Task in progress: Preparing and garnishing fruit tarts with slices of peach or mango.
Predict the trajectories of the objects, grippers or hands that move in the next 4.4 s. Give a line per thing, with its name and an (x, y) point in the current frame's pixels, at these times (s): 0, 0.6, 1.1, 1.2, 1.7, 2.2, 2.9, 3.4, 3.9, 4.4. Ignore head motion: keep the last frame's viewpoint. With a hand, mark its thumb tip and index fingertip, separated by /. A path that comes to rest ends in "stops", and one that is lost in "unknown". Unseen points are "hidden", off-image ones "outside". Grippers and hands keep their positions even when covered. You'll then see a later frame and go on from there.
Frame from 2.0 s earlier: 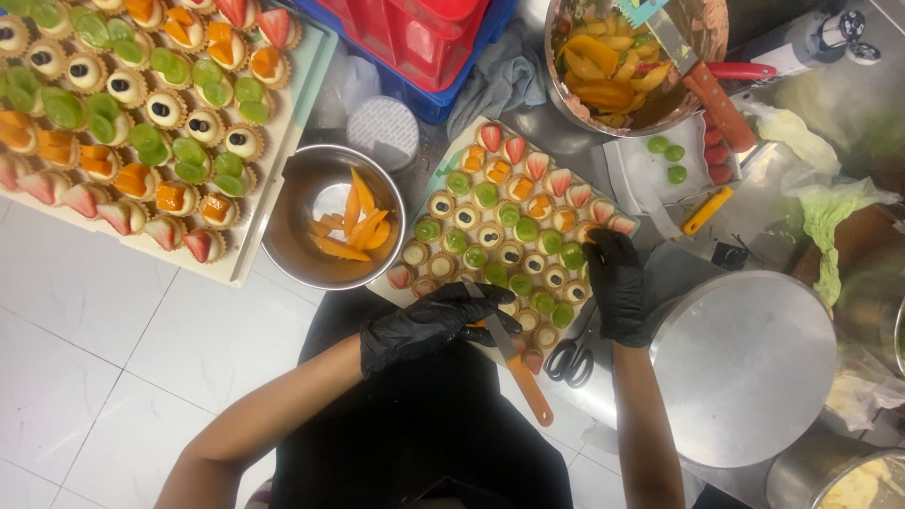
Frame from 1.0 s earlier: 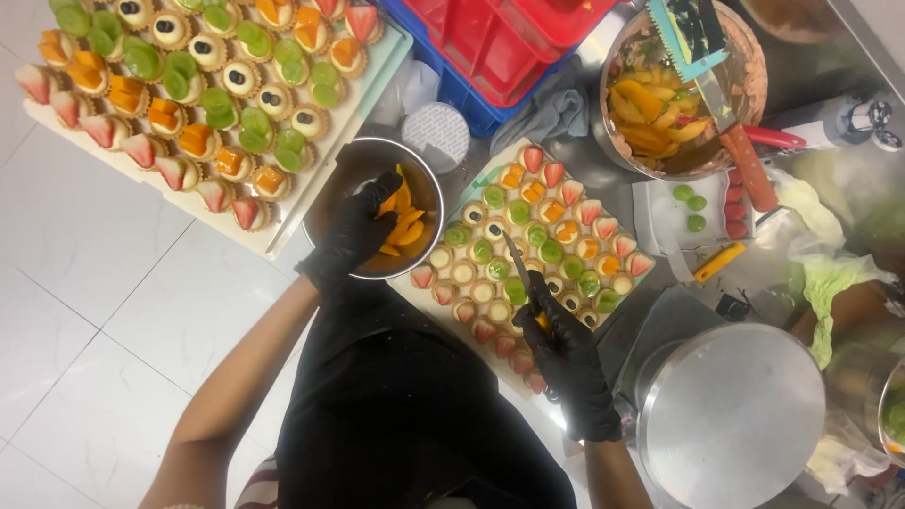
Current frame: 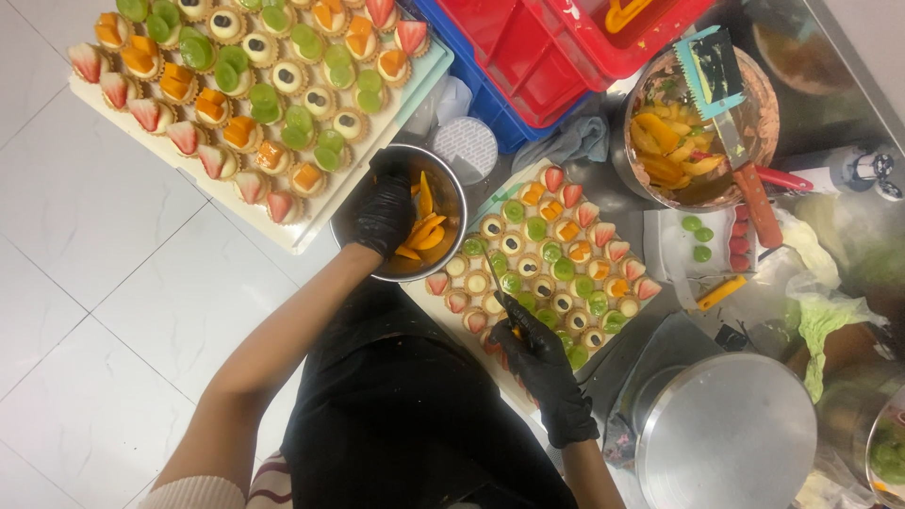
orange-handled knife: (505, 305) (488, 285) (433, 246) (429, 245) (421, 243) (414, 241) (472, 295) (523, 365) (534, 361) (521, 356)
mango slice: hidden (420, 236) (420, 246) (418, 248) (403, 245) (396, 252) (455, 305) (484, 328) (514, 351) (498, 343)
left hand: (404, 198)/(403, 171) (409, 229)/(434, 231) (406, 242)/(423, 237) (408, 246)/(424, 241) (394, 240)/(411, 229) (381, 236)/(402, 241) (452, 294)/(466, 291) (520, 350)/(518, 354) (525, 337)/(524, 341) (505, 330)/(511, 328)
right hand: (501, 334)/(503, 299) (500, 294)/(489, 261) (454, 276)/(442, 227) (447, 269)/(437, 220) (443, 265)/(428, 234) (419, 261)/(400, 212) (476, 303)/(472, 282) (533, 357)/(529, 340) (600, 343)/(604, 321) (645, 321)/(651, 308)

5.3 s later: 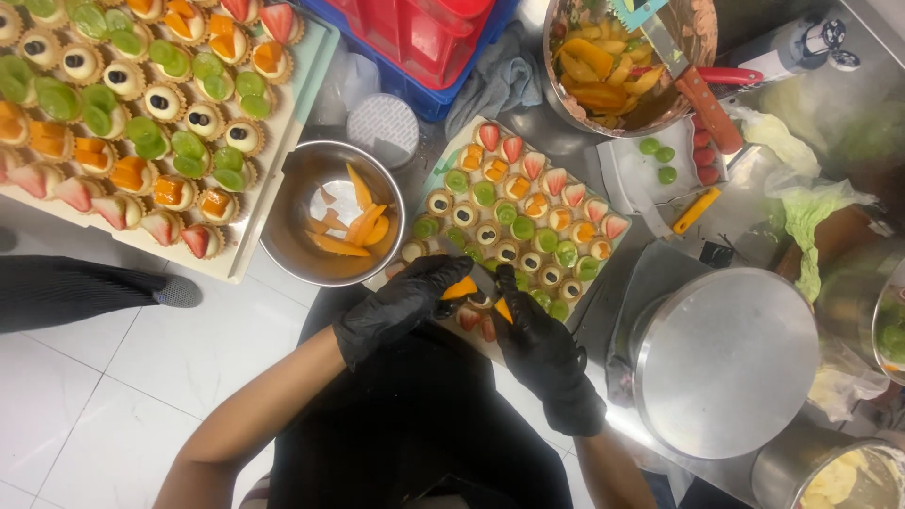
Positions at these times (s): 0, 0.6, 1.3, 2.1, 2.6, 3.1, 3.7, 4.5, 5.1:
orange-handled knife: (493, 294) (467, 293) (442, 288) (375, 277) (388, 299) (422, 315) (402, 322) (448, 272) (478, 250)
mango slice: (460, 288) (457, 288) (421, 286) (404, 283) (397, 309) (398, 316) (376, 322) (358, 236) hidden
left hand: (461, 274)/(476, 272) (444, 294)/(465, 271) (414, 294)/(432, 258) (392, 291)/(411, 260) (381, 287)/(405, 276) (396, 294)/(418, 298) (366, 306)/(397, 297) (354, 247)/(364, 222) (387, 247)/(386, 220)
right hand: (496, 317)/(502, 270) (477, 326)/(473, 279) (471, 332)/(458, 279) (413, 304)/(390, 261) (409, 322)/(393, 289) (427, 275)/(422, 254) (415, 249)/(411, 239) (440, 290)/(431, 255) (460, 258)/(464, 245)

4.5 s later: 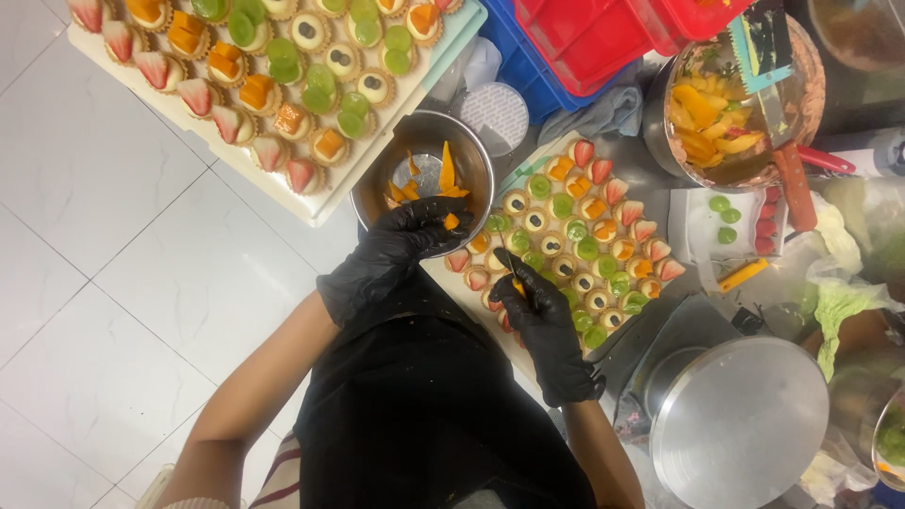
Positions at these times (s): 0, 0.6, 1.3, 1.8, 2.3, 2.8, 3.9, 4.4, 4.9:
orange-handled knife: (515, 280) (542, 267) (514, 261) (539, 279) (539, 285) (482, 249) (443, 250) (465, 291) (484, 328)
mango slice: (415, 220) (415, 220) (415, 220) (420, 239) (430, 235) (454, 243) (414, 275) (450, 323) (453, 326)
left hand: (447, 230)/(459, 209) (466, 238)/(473, 213) (412, 212)/(412, 205) (413, 240)/(404, 235) (404, 232)/(398, 232) (452, 229)/(467, 222) (423, 256)/(437, 254) (459, 299)/(478, 300) (460, 298)/(477, 303)
right hand: (504, 295)/(502, 258) (523, 270)/(528, 258) (502, 263)/(511, 257) (524, 278)/(526, 268) (524, 288)/(525, 275) (485, 270)/(485, 228) (455, 275)/(449, 226) (473, 328)/(471, 303) (496, 280)/(502, 264)

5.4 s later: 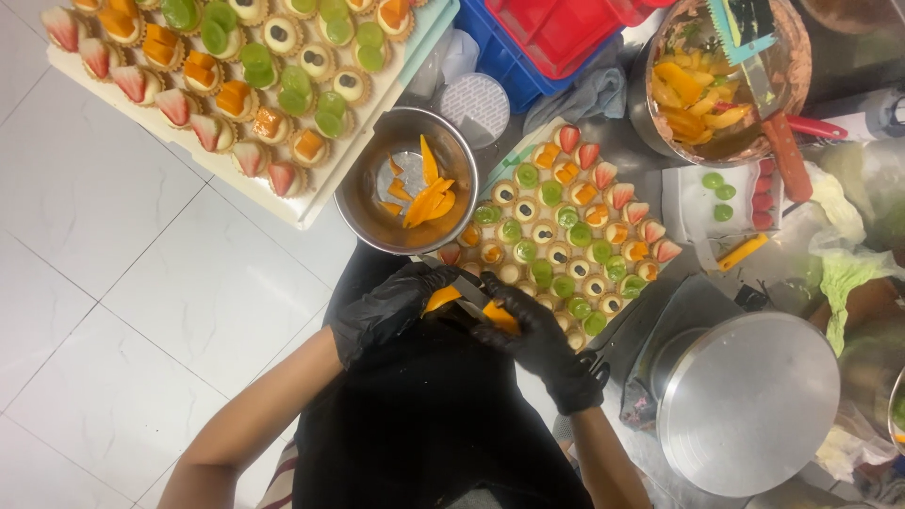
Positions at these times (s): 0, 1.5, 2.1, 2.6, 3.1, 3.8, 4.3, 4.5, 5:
orange-handled knife: (484, 304) (498, 326) (497, 322) (519, 307) (514, 305) (504, 301) (497, 327) stops
mango slice: (443, 297) (468, 316) (460, 308) (484, 292) (503, 291) (490, 307) (473, 317) stops
left hand: (455, 283)/(472, 275) (483, 292)/(496, 306) (473, 284)/(482, 296) (489, 288)/(507, 283) (491, 300)/(510, 286) (496, 292)/(511, 298) (483, 301)/(497, 309) stops
right hand: (477, 332)/(482, 285) (502, 329)/(509, 308) (520, 278)/(522, 267) (513, 319)/(524, 283) (519, 339)/(523, 299) (513, 330)/(520, 294) (506, 337)/(511, 314) (519, 289)/(527, 277) (514, 282)/(519, 277)

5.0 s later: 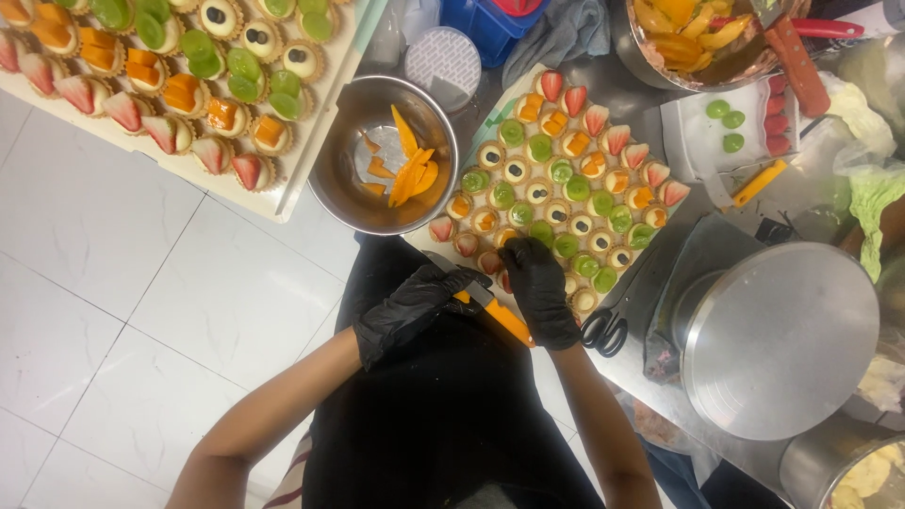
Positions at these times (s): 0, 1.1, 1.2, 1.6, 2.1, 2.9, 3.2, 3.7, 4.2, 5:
orange-handled knife: (489, 303) (531, 269) (548, 272) (561, 283) (556, 263) (538, 263) (540, 261) (556, 260) (559, 274) (503, 252)
mango slice: (462, 296) (493, 262) (500, 260) (532, 272) (512, 240) stops
left hand: (465, 276)/(482, 280) (490, 257)/(513, 251) (493, 258)/(514, 242) (519, 280)/(532, 264) (498, 246)/(505, 227) (420, 216)/(426, 192) (394, 200)/(397, 178) (401, 196)/(395, 180) (398, 171)/(403, 156) (394, 156)/(401, 144)
right hand: (503, 254)/(508, 247) (527, 285)/(526, 247) (547, 302)/(541, 264) (536, 286)/(541, 267) (546, 267)/(553, 254) (530, 268)/(539, 258) (536, 263)/(541, 258) (552, 261)/(558, 252) (549, 276)/(557, 262) (510, 267)/(497, 235)

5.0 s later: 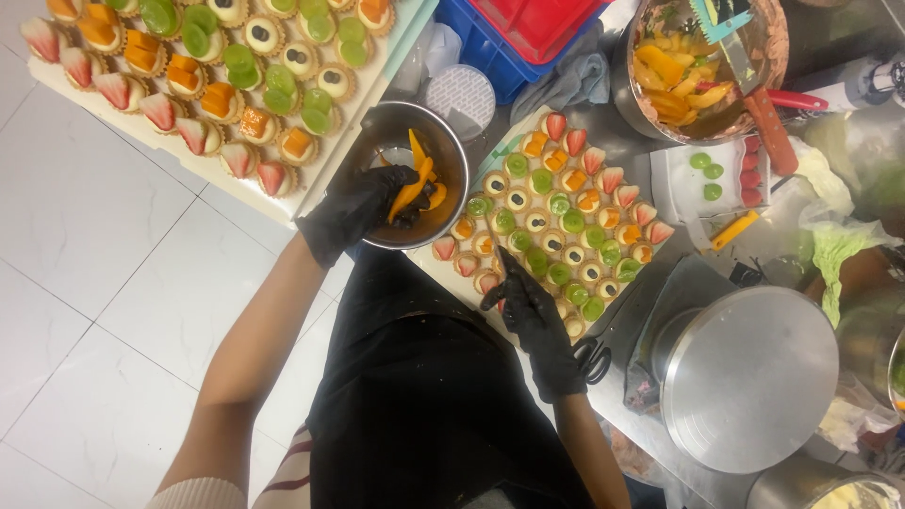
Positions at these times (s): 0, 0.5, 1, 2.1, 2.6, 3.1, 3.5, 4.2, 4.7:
orange-handled knife: (503, 269) (439, 226) (421, 218) (483, 310) (501, 309) (517, 298) (529, 301) (529, 306) (522, 295)
mango slice: (410, 191) (418, 207) (389, 237) (463, 302) (479, 303) (525, 292) (526, 299) (540, 295) (513, 294)
left hand: (408, 168)/(415, 158) (410, 215)/(423, 201) (408, 221)/(426, 225) (461, 288)/(476, 297) (480, 287)/(490, 290) (505, 293)/(524, 280) (507, 305)/(525, 285) (520, 300)/(544, 272) (502, 267)/(522, 272)
right hand: (509, 283)/(498, 252) (450, 241)/(441, 190) (431, 251)/(428, 207) (533, 297)/(536, 287) (519, 337)/(529, 285) (527, 333)/(529, 304) (530, 326)/(535, 280) (531, 334)/(537, 301) (530, 320)/(537, 275)

